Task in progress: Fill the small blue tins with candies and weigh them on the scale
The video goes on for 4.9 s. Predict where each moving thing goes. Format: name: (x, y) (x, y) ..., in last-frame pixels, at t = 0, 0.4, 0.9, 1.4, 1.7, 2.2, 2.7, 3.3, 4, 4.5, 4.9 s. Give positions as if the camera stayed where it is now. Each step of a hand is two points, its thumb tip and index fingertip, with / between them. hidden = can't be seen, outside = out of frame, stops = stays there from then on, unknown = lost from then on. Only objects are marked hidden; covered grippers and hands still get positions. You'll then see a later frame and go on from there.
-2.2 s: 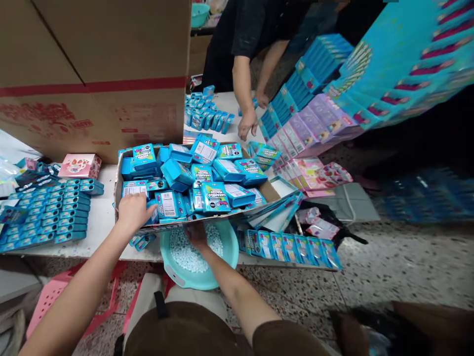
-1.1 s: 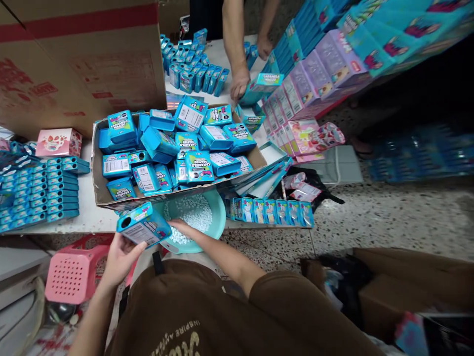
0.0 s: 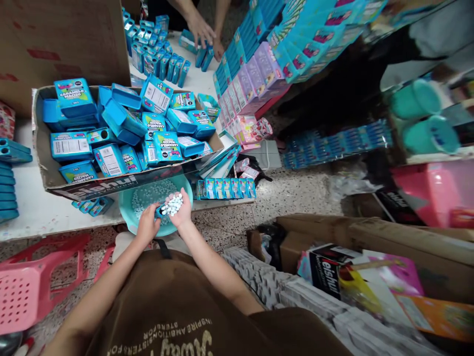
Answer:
small blue candy tin: (161, 212) (160, 211) (157, 209) (156, 208) (156, 209) (156, 210) (157, 212) (157, 214) (135, 222) (133, 220) (131, 215)
handful of white candies: (174, 205) (169, 202) (164, 202) (161, 204) (160, 205) (159, 206) (157, 212) hidden hidden hidden hidden
left hand: (158, 219)/(162, 206) (158, 218)/(161, 206) (156, 216)/(157, 204) (156, 216)/(156, 204) (156, 216)/(156, 205) (157, 216)/(157, 204) (158, 218)/(157, 206) (158, 222)/(159, 208) (137, 227)/(129, 222) (134, 221)/(124, 215) (131, 217)/(127, 213)
right hand: (181, 187)/(178, 198) (176, 186)/(173, 197) (168, 185)/(166, 194) (163, 188)/(160, 195) (164, 188)/(162, 199) (164, 190)/(159, 200) (164, 190)/(157, 202) (166, 189)/(158, 200) (165, 193)/(165, 191) (146, 222)/(144, 217) (138, 215)/(139, 222)

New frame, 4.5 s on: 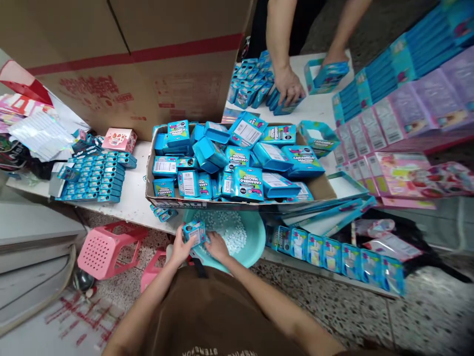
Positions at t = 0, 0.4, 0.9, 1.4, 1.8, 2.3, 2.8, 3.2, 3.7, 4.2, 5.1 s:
small blue candy tin: (194, 234) (194, 230) (201, 233) (221, 242) (222, 240) (221, 237) (221, 235) (220, 237) (200, 228) (198, 231) (220, 245)
handful of white candies: hidden hidden (231, 234) (241, 240) (238, 240) (234, 238) hidden hidden hidden hidden hidden
left hand: (195, 237)/(187, 226) (194, 232)/(190, 226) (202, 239)/(198, 229) (223, 248)/(225, 238) (224, 245)/(225, 235) (225, 242)/(225, 232) (225, 242)/(225, 231) (226, 242)/(224, 230) (204, 236)/(196, 227) (198, 238)/(192, 229) (223, 250)/(223, 237)
right hand: (203, 241)/(203, 235) (198, 231)/(198, 238) (233, 221)/(233, 229) (248, 225)/(244, 234) (246, 225)/(240, 235) (241, 224)/(231, 226) (248, 226)/(230, 233) (247, 230)/(226, 240) (225, 232)/(228, 232) (205, 231)/(209, 240) (246, 232)/(239, 238)

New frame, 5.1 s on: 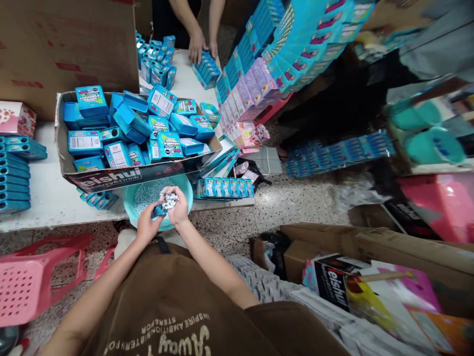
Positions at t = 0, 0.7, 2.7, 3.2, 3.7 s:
teal cardboard tray with white inside: hidden hidden (229, 136) (219, 144) hidden
right hand: (174, 188)/(170, 195) (181, 184)/(174, 191) (240, 140)/(237, 140) (233, 136)/(234, 134) unknown

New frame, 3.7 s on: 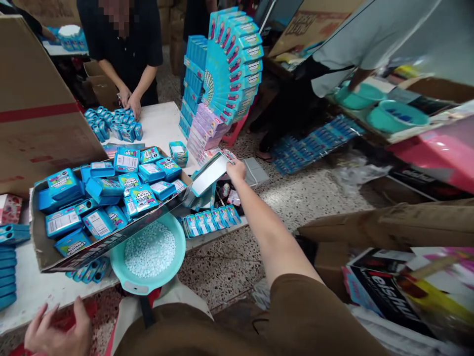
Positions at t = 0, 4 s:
left hand: (83, 307)/(57, 298) outside/(1, 337)

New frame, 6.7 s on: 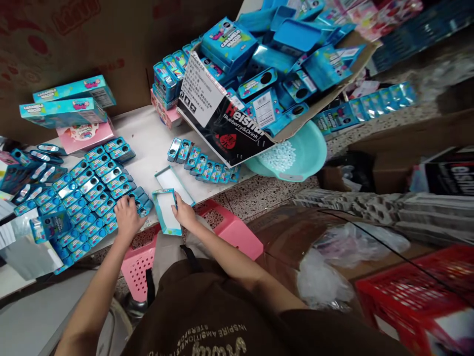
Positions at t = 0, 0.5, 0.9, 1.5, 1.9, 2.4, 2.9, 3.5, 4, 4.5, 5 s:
teal cardboard tray with white inside: (167, 212) (148, 209) stops
bunch of four blue candy tins: (136, 201) (120, 201) (183, 192) (184, 192) (187, 196) (182, 200) stops
bunch of three blue candy tins: (120, 182) (120, 182) (120, 182) (120, 182) (120, 182) (120, 182) (123, 179) (170, 174) stops
left hand: (147, 213)/(136, 200) (136, 215)/(116, 195) (186, 204)/(176, 186) (189, 201)/(181, 188) (195, 203)/(188, 187) (123, 189)/(119, 177) (127, 184)/(122, 180) (171, 179)/(169, 172) (171, 177)/(171, 170) (168, 178)/(169, 170) (170, 181)/(171, 166)
right hand: (173, 206)/(175, 193) (152, 200)/(156, 189) (195, 198)/(195, 191) (196, 199)/(193, 193) (196, 203)/(192, 196) (199, 207)/(197, 202) (196, 205)/(193, 198) (195, 200)/(191, 195) (196, 200)/(191, 194) (196, 199)/(191, 193) (186, 177)/(183, 172)

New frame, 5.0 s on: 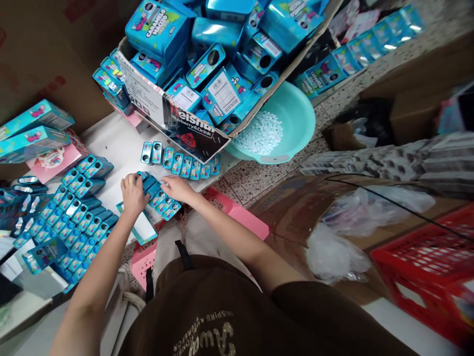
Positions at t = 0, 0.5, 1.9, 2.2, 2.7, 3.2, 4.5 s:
teal cardboard tray with white inside: (159, 197) (157, 204) (157, 204) (157, 204) (160, 204) stops
bunch of three blue candy tins: (149, 184) (142, 191) (146, 189) (148, 186) (147, 188) (149, 191) (153, 193)
left hand: (147, 193)/(145, 178) (147, 202)/(129, 200) (145, 209)/(140, 191) (152, 205)/(142, 187) (163, 204)/(148, 200) (139, 204)/(145, 199) (142, 198)/(141, 191)
right hand: (162, 186)/(159, 180) (145, 184)/(132, 178) (147, 181)/(137, 175) (147, 180)/(137, 174) (148, 180)/(136, 177) (149, 186)/(140, 181) (146, 195)/(139, 190)

